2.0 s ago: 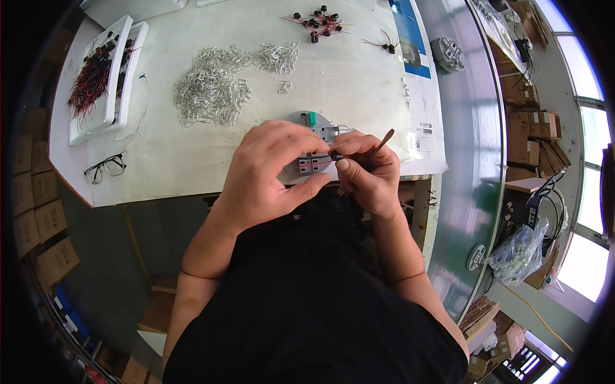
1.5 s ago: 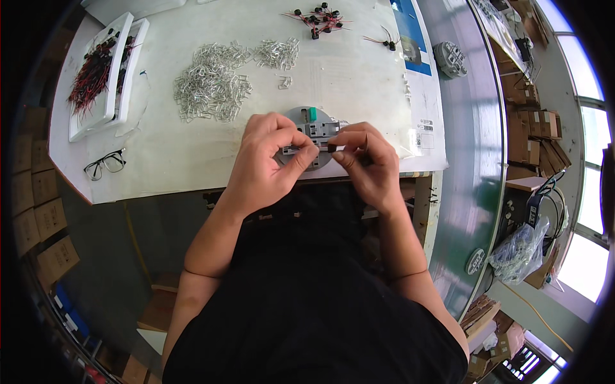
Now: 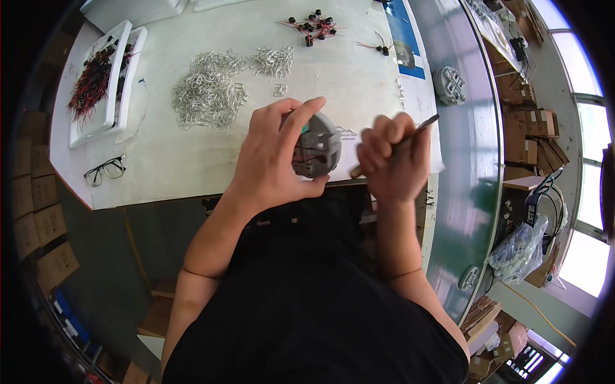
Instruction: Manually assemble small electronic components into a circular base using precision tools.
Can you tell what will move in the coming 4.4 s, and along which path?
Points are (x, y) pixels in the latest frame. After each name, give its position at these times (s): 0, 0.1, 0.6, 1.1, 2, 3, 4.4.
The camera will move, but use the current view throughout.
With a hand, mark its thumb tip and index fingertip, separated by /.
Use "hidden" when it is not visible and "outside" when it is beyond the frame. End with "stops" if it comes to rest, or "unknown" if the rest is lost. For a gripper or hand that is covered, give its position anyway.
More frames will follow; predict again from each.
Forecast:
round gray plastic base: (312, 146) (301, 143) (308, 146) (303, 145) (300, 144) (294, 146) (464, 82)
thin metal hand tool: (396, 146) (395, 151) (312, 149) (310, 150) (302, 147) (295, 145) hidden
left hand: (314, 168)/(317, 114) (312, 169)/(310, 113) (310, 180)/(291, 114) (319, 182)/(293, 114) (321, 181)/(290, 113) (323, 185)/(291, 114) (277, 144)/(279, 136)
right hand: (423, 119)/(387, 150) (412, 130)/(383, 156) (318, 149)/(336, 157) (312, 151)/(335, 159) (304, 150)/(329, 160) (303, 148)/(329, 157) (463, 77)/(467, 79)

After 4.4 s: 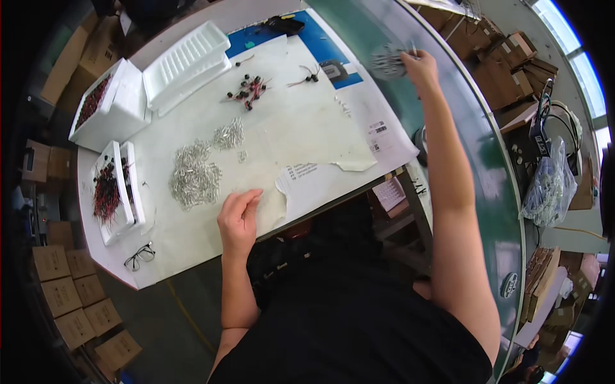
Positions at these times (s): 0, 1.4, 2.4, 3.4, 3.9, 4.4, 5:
round gray plastic base: (390, 62) (398, 177) stops
round gray plastic base: (421, 146) (270, 165) (268, 191) (268, 192) (270, 193) (274, 190) (275, 191)
thin metal hand tool: hidden hidden (297, 115) (265, 137) (280, 141) (290, 149) hidden
small green plastic part: hidden (241, 191) hidden hidden (265, 179) (258, 180) (269, 172)
left hand: (257, 198)/(256, 191) (256, 199)/(241, 182) (289, 213)/(261, 170) (289, 209)/(257, 170) (289, 209)/(256, 170) (262, 185)/(252, 172) (274, 178)/(269, 164)
right hand: (400, 55)/(408, 54) (294, 184)/(266, 130) (285, 138)/(289, 133) (264, 164)/(278, 154) (272, 165)/(285, 164) (280, 161)/(289, 164) (284, 126)/(291, 125)

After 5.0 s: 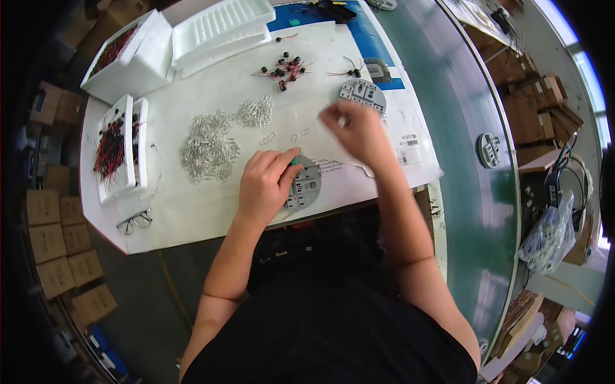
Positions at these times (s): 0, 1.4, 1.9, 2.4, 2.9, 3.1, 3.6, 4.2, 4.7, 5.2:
round gray plastic base: (298, 182) (293, 188) (299, 182) (300, 183) (288, 191) (287, 188) (297, 187) stops
thin metal hand tool: hidden (327, 175) (324, 190) (347, 170) (330, 182) (325, 186) (300, 190) stops
small green plastic part: (294, 161) (292, 163) (298, 162) (300, 160) (303, 201) (308, 196) hidden hidden hidden hidden
left hand: (299, 168)/(296, 153) (301, 182)/(294, 181) (304, 187)/(296, 185) (307, 189)/(299, 177) (312, 212)/(285, 161) (294, 220)/(269, 173) (313, 218)/(279, 161) stops
right hand: (321, 118)/(327, 118) (315, 181)/(311, 170) (328, 192)/(320, 182) (336, 156)/(323, 184) (353, 166)/(358, 190) (331, 184)/(340, 185) (308, 189)/(326, 193) (306, 190)/(322, 193) stops

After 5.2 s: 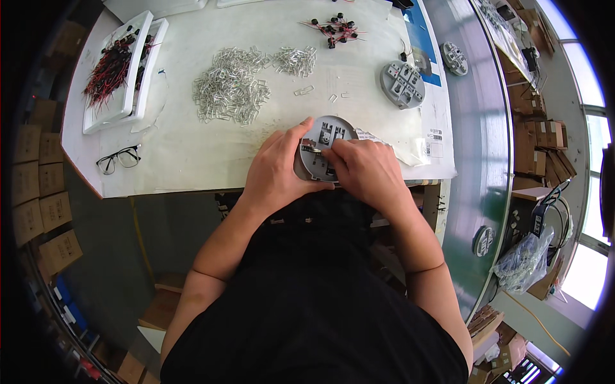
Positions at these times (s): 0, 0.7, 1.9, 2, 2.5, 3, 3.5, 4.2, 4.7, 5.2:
round gray plastic base: (327, 149) (327, 148) (336, 150) (339, 150) (491, 121) (494, 139) stops
round gray plastic base: (455, 59) (455, 59) (455, 59) (455, 59) (455, 59) (497, 114) (317, 147) (307, 143) (312, 148) (307, 149)
thin metal hand tool: (319, 151) hidden hidden hidden hidden hidden hidden (372, 95) (346, 99) (343, 99)
small green plastic part: hidden hidden hidden hidden hidden (283, 138) hidden hidden hidden (313, 133)
left hand: (329, 183)/(311, 118) (330, 184)/(313, 120) (292, 166)/(299, 130) (287, 153)/(295, 132) (274, 143)/(278, 134) (280, 148)/(282, 130) (298, 171)/(292, 119) (310, 169)/(306, 109) (319, 175)/(316, 116) (320, 178)/(316, 117)
right hand: (329, 154)/(343, 161) (328, 156)/(338, 162) (312, 189)/(318, 159) (310, 189)/(315, 155) (503, 120)/(503, 121) (443, 99)/(467, 98) (340, 138)/(334, 101) (352, 107)/(355, 104) (330, 118)/(340, 120) (324, 123)/(342, 127)

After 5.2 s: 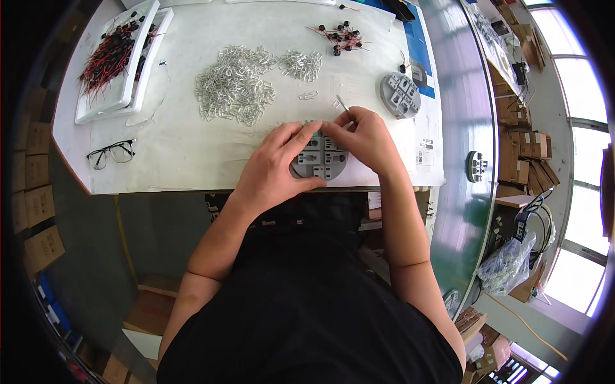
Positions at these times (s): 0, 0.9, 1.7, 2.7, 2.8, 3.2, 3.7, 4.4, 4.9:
thin metal hand tool: (344, 106) (343, 108) (321, 13) (375, 156) (374, 159) (373, 162) (376, 165) (352, 161) (341, 168)
small black component with wires: hidden hidden hidden (346, 153) (343, 155) (343, 158) (343, 158) (337, 156) (332, 152)
small green plastic part: (315, 137) (326, 129) (327, 129) (332, 129) (332, 129) (332, 129) (332, 129) (325, 129) (327, 129)
left hand: (318, 182)/(319, 122) (324, 136)/(327, 121) (325, 145)/(326, 116) (337, 161)/(333, 144) (334, 161)/(330, 148) (331, 160)/(329, 153) (332, 158)/(328, 153) (325, 162)/(319, 155) (325, 156)/(320, 144)
right hand: (325, 128)/(340, 133) (333, 116)/(335, 124) (318, 26)/(324, 24) (348, 155)/(347, 145) (344, 161)/(345, 147) (339, 166)/(341, 153) (343, 167)/(342, 153) (349, 164)/(345, 155) (348, 167)/(339, 162)

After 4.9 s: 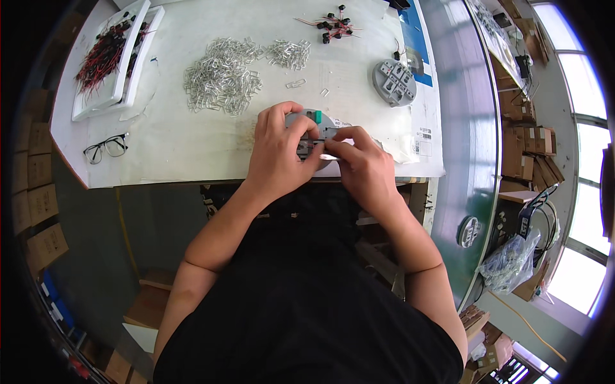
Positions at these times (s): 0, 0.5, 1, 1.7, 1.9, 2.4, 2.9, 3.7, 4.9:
thin metal hand tool: (332, 157) (334, 159) (377, 134) (342, 139) (320, 149) (308, 145) (307, 146) (304, 146) hidden
small green plastic part: (317, 117) (320, 118) (320, 118) (324, 144) (323, 144) hidden hidden hidden hidden
left hand: (316, 146)/(309, 133) (317, 151)/(313, 133) (318, 147)/(311, 131) (310, 168)/(305, 106) (299, 178)/(288, 106) (312, 179)/(297, 109) (311, 179)/(297, 109) (309, 178)/(298, 110) (300, 178)/(292, 113)
right hand: (340, 156)/(330, 151) (334, 149)/(338, 156) (366, 119)/(346, 146) (359, 134)/(356, 149) (329, 151)/(338, 154) (318, 147)/(332, 154) (317, 147)/(331, 154) (311, 149)/(326, 155) (323, 152)/(328, 147)

